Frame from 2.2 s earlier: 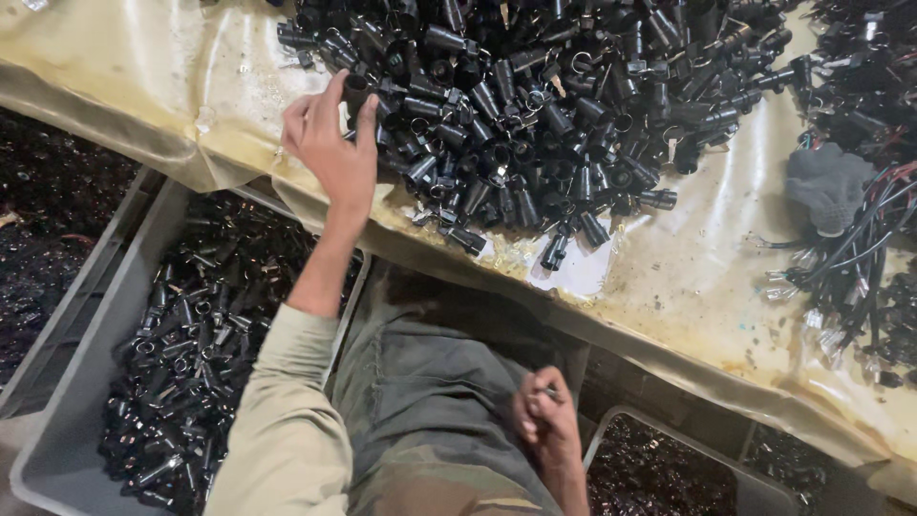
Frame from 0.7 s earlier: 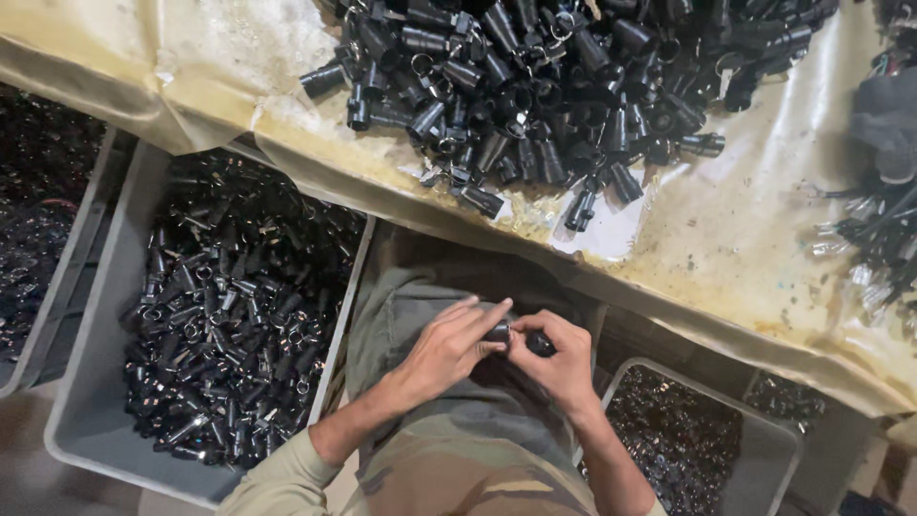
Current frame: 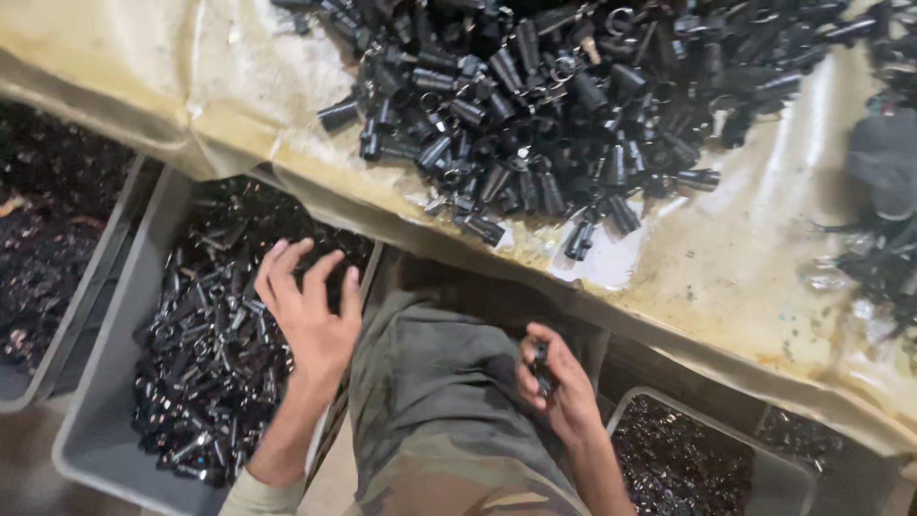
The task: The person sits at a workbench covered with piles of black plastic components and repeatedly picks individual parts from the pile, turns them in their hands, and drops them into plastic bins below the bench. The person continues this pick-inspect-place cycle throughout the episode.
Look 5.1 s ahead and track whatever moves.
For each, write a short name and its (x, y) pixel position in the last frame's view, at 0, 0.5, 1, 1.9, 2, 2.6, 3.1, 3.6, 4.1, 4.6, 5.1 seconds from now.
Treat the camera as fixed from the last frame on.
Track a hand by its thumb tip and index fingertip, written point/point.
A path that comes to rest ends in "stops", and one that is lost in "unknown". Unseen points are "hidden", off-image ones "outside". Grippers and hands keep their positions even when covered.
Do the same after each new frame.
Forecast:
black lock barrel: (340, 113) (321, 104) (497, 340) hidden hidden hidden hidden hidden hidden hidden hidden
black lock barrel: (483, 228) (483, 228) (483, 228) (483, 228) (483, 228) (467, 259) (498, 340) (475, 364) hidden hidden hidden
black lock barrel: (371, 138) (371, 138) (371, 138) (371, 138) (371, 138) (371, 138) (371, 138) (371, 138) (371, 138) (325, 110) (513, 332)
handful of small black contact parts: (540, 367) (538, 371) (559, 349) (510, 387) (508, 383) (550, 375) (548, 345) (520, 363) (517, 359) (568, 349) (567, 332)
left hand: (351, 274)/(335, 257) (328, 122)/(304, 92) (504, 360)/(520, 315) (368, 285)/(357, 278) (390, 285)/(387, 276) (483, 279)/(485, 247) (501, 360)/(515, 306) (479, 381)/(491, 336) (363, 194)/(331, 169) (347, 125)/(313, 105) (511, 348)/(524, 300)
right hand: (558, 338)/(530, 324) (553, 359)/(536, 341) (533, 342)/(534, 338) (507, 382)/(494, 374) (495, 384)/(491, 375) (538, 379)/(537, 354) (521, 332)/(532, 331) (485, 364)/(486, 355) (526, 331)/(505, 341) (572, 351)/(560, 336) (540, 325)/(548, 318)

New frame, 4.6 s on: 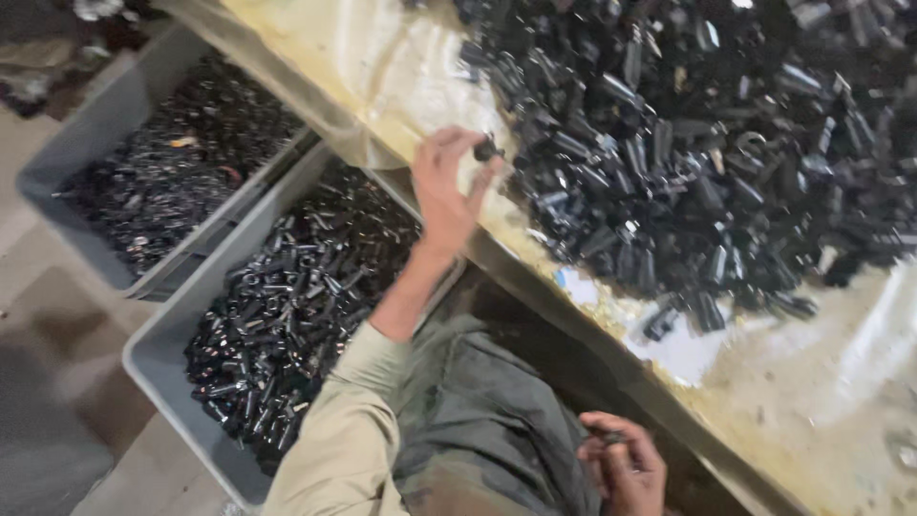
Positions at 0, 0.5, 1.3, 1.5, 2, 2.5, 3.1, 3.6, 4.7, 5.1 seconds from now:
black lock barrel: (486, 149) (564, 398) (467, 355) hidden hidden hidden hidden hidden hidden hidden
black lock barrel: (524, 196) (524, 196) (524, 196) (524, 196) (524, 187) (493, 218) (546, 413) (486, 371) hidden hidden
handful of small black contact parts: (610, 439) (615, 420) (561, 424) (580, 448) (580, 415) (557, 409) (580, 438) (550, 411) hidden hidden
left hand: (494, 166)/(476, 143) (562, 412)/(590, 369) (484, 356)/(480, 347) (412, 297)/(411, 280) (514, 200)/(522, 173) (507, 223)/(505, 211) (538, 425)/(560, 381) (508, 373)/(503, 370) (407, 293)/(398, 274) (532, 147)/(496, 149)
right hand: (614, 442)/(605, 422) (590, 403)/(599, 400) (575, 411)/(565, 392) (588, 428)/(580, 411) (578, 421)/(586, 393) (562, 411)/(559, 390) (561, 419)/(563, 410) (553, 403)/(551, 389) (595, 421)/(580, 404) (554, 404)/(550, 393)

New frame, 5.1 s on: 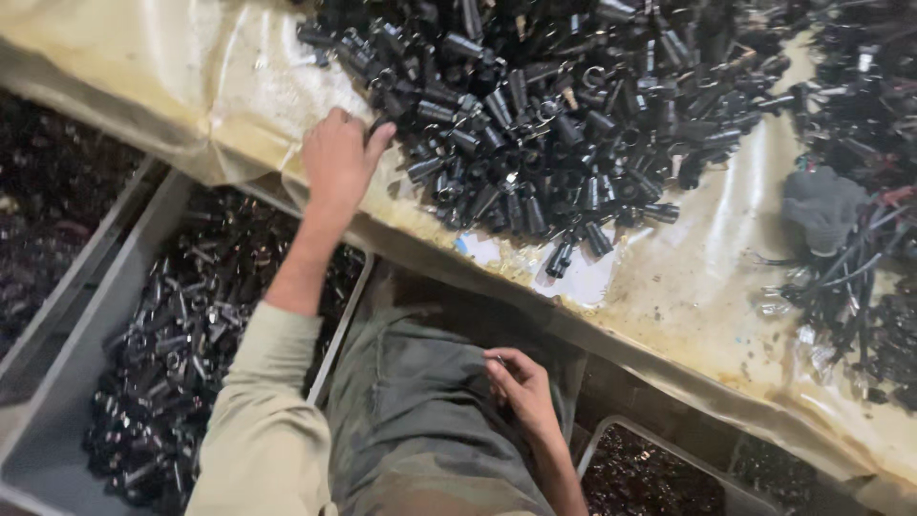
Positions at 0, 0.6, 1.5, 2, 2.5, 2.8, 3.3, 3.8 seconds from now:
black lock barrel: (377, 129) (483, 321) (469, 378) hidden hidden hidden hidden hidden
handful of small black contact parts: hidden hidden hidden hidden hidden hidden (628, 495) (563, 438)
left hand: (398, 122)/(363, 132) (484, 332)/(503, 305) (471, 386)/(477, 356) (351, 285)/(335, 270) (449, 89)/(410, 54) (482, 105)/(429, 68) (591, 179)/(601, 117) (643, 227)/(657, 206)
right hand: (490, 364)/(484, 355) (511, 374)/(516, 370) (499, 387)/(494, 378) (573, 476)/(601, 487) (570, 460)/(570, 447) (594, 438)/(585, 438) (669, 485)/(666, 468) (589, 431)/(574, 410)

